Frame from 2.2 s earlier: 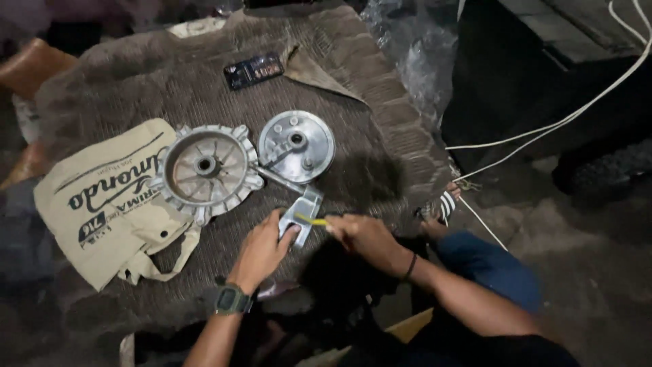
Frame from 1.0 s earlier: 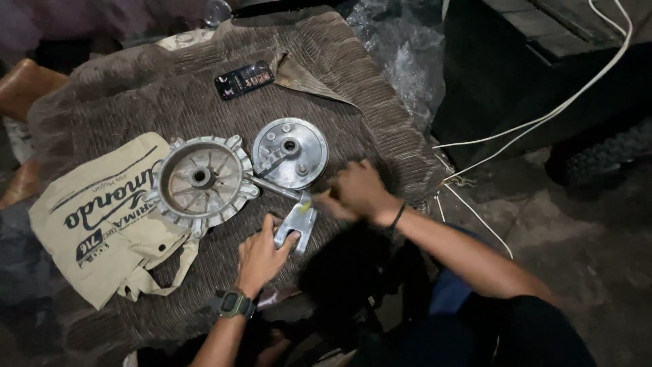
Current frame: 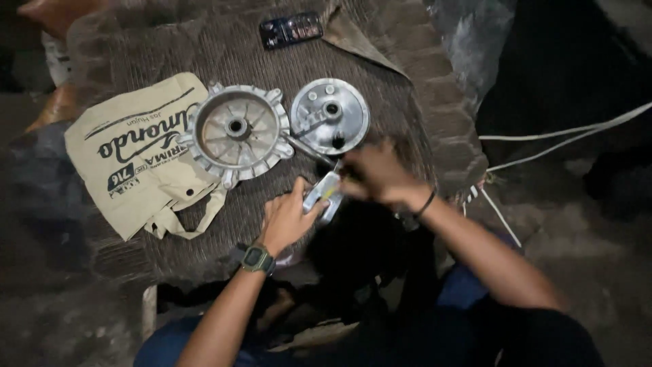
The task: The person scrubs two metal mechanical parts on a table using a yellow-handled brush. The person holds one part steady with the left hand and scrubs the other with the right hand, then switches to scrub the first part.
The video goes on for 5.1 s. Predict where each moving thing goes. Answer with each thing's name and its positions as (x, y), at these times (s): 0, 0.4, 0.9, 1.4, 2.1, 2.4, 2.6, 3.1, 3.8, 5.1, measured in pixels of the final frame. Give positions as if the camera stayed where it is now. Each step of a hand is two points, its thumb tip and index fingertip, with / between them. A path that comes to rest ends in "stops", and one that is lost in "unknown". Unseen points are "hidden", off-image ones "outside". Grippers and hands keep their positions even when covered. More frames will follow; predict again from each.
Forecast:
yellow-handled brush: (359, 178) (372, 149) (371, 152) (367, 161) (369, 152) (363, 184) (374, 180) (365, 196) (364, 197) (365, 184)
right hand: (345, 175)/(355, 162) (347, 173)/(357, 158) (350, 170)/(359, 155) (344, 175)/(354, 164) (342, 170)/(350, 164) (343, 185)/(344, 175) (341, 185)/(349, 180) (340, 187)/(344, 187) (342, 192)/(349, 193) (334, 187)/(343, 191)

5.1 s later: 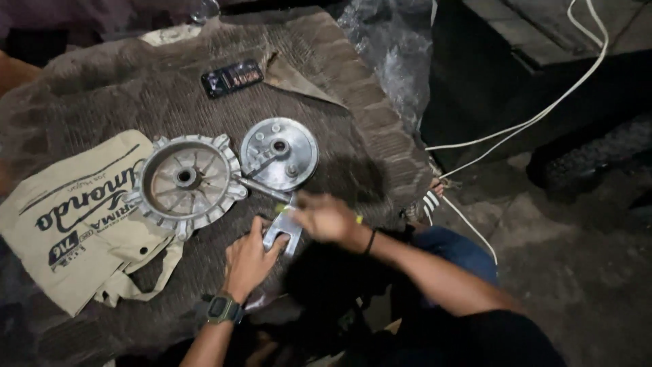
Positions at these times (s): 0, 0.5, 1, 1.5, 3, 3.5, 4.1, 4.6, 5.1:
yellow-handled brush: (321, 213) (321, 206) (322, 203) (323, 211) (311, 229) (313, 227) (322, 207) (322, 210) (317, 219)
right hand: (290, 221)/(301, 223) (293, 221)/(298, 219) (291, 209)/(298, 207) (296, 212)/(306, 211) (284, 226)/(296, 226) (286, 224)/(297, 223) (294, 215)/(305, 214) (295, 215)/(301, 209) (290, 218)/(298, 215)

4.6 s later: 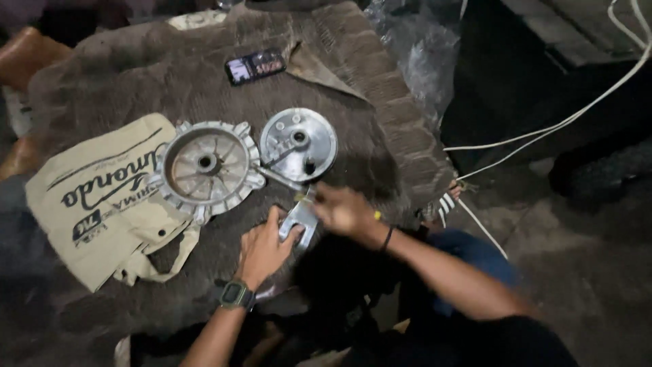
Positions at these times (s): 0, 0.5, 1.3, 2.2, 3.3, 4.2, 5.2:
yellow-handled brush: (338, 207) (333, 215) (334, 217) (332, 230) (342, 206) (341, 208) (347, 201)
right hand: (311, 209)/(317, 205) (305, 212)/(314, 210) (307, 218)/(321, 219) (305, 222)/(321, 233) (311, 207)/(320, 205) (308, 214)/(315, 202) (322, 201)/(329, 196)

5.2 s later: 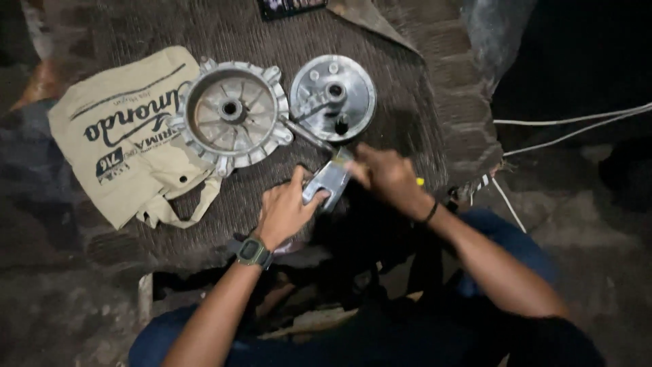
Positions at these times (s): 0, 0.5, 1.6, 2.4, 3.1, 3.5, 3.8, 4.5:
yellow-handled brush: (379, 171) (368, 167) (369, 147) (368, 138) (371, 136) (365, 145) (371, 148) (367, 158)
left hand: (326, 195)/(308, 182) (333, 207)/(309, 183) (336, 216)/(320, 164) (330, 222)/(324, 161) (331, 223)/(324, 162) (328, 219)/(322, 161) (272, 96)/(256, 78) (312, 32)/(280, 5)
right hand: (351, 167)/(360, 162) (350, 169)/(357, 162) (350, 165)/(356, 140) (344, 163)/(351, 143) (341, 163)/(351, 143) (342, 175)/(352, 158) (337, 173)/(354, 159) (333, 182)/(349, 166)

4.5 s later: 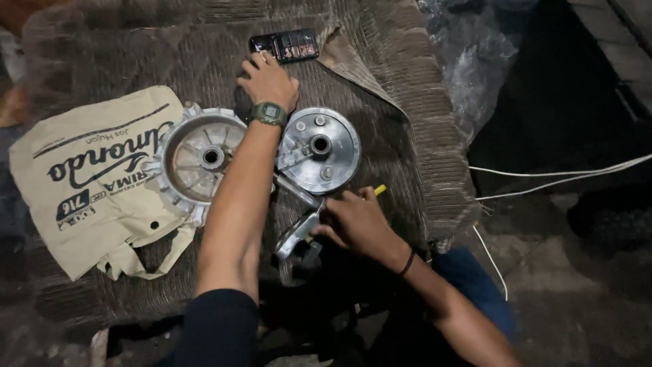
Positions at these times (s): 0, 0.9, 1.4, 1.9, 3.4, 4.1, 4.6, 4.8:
yellow-handled brush: (348, 212) (346, 218) (345, 218) (338, 223) (342, 220) (358, 201) (357, 200) (337, 222)
left hand: (299, 80)/(269, 53) (297, 232)/(282, 195) (315, 274)/(294, 228) (312, 274)/(296, 232) stops
right hand: (313, 236)/(331, 220) (316, 235)/(335, 220) (315, 235)/(334, 220) (311, 238)/(327, 219) (319, 228)/(333, 215) (323, 223)/(336, 202) (318, 221)/(335, 212) (310, 236)/(326, 217)

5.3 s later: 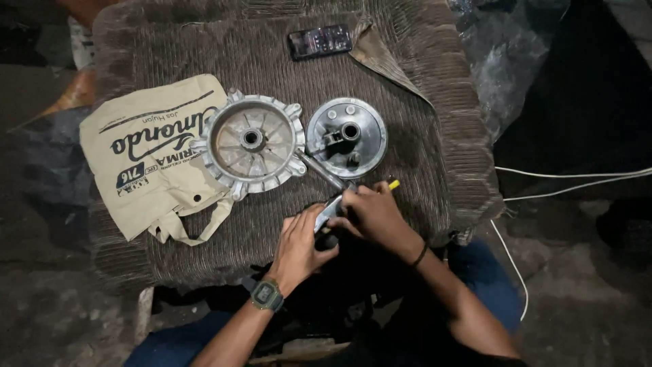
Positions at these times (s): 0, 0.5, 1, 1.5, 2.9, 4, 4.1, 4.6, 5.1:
yellow-handled brush: (361, 207) (365, 205) (384, 186) (379, 181) (365, 228) (363, 234) (372, 214) (370, 231) (368, 241)
right hand: (339, 215)/(353, 201) (348, 210)/(357, 197) (347, 201)/(367, 187) (342, 201)/(363, 187) (341, 214)/(347, 213) (338, 217)/(345, 216) (343, 207)/(349, 210) (341, 215)/(350, 213) (346, 221)/(352, 219)

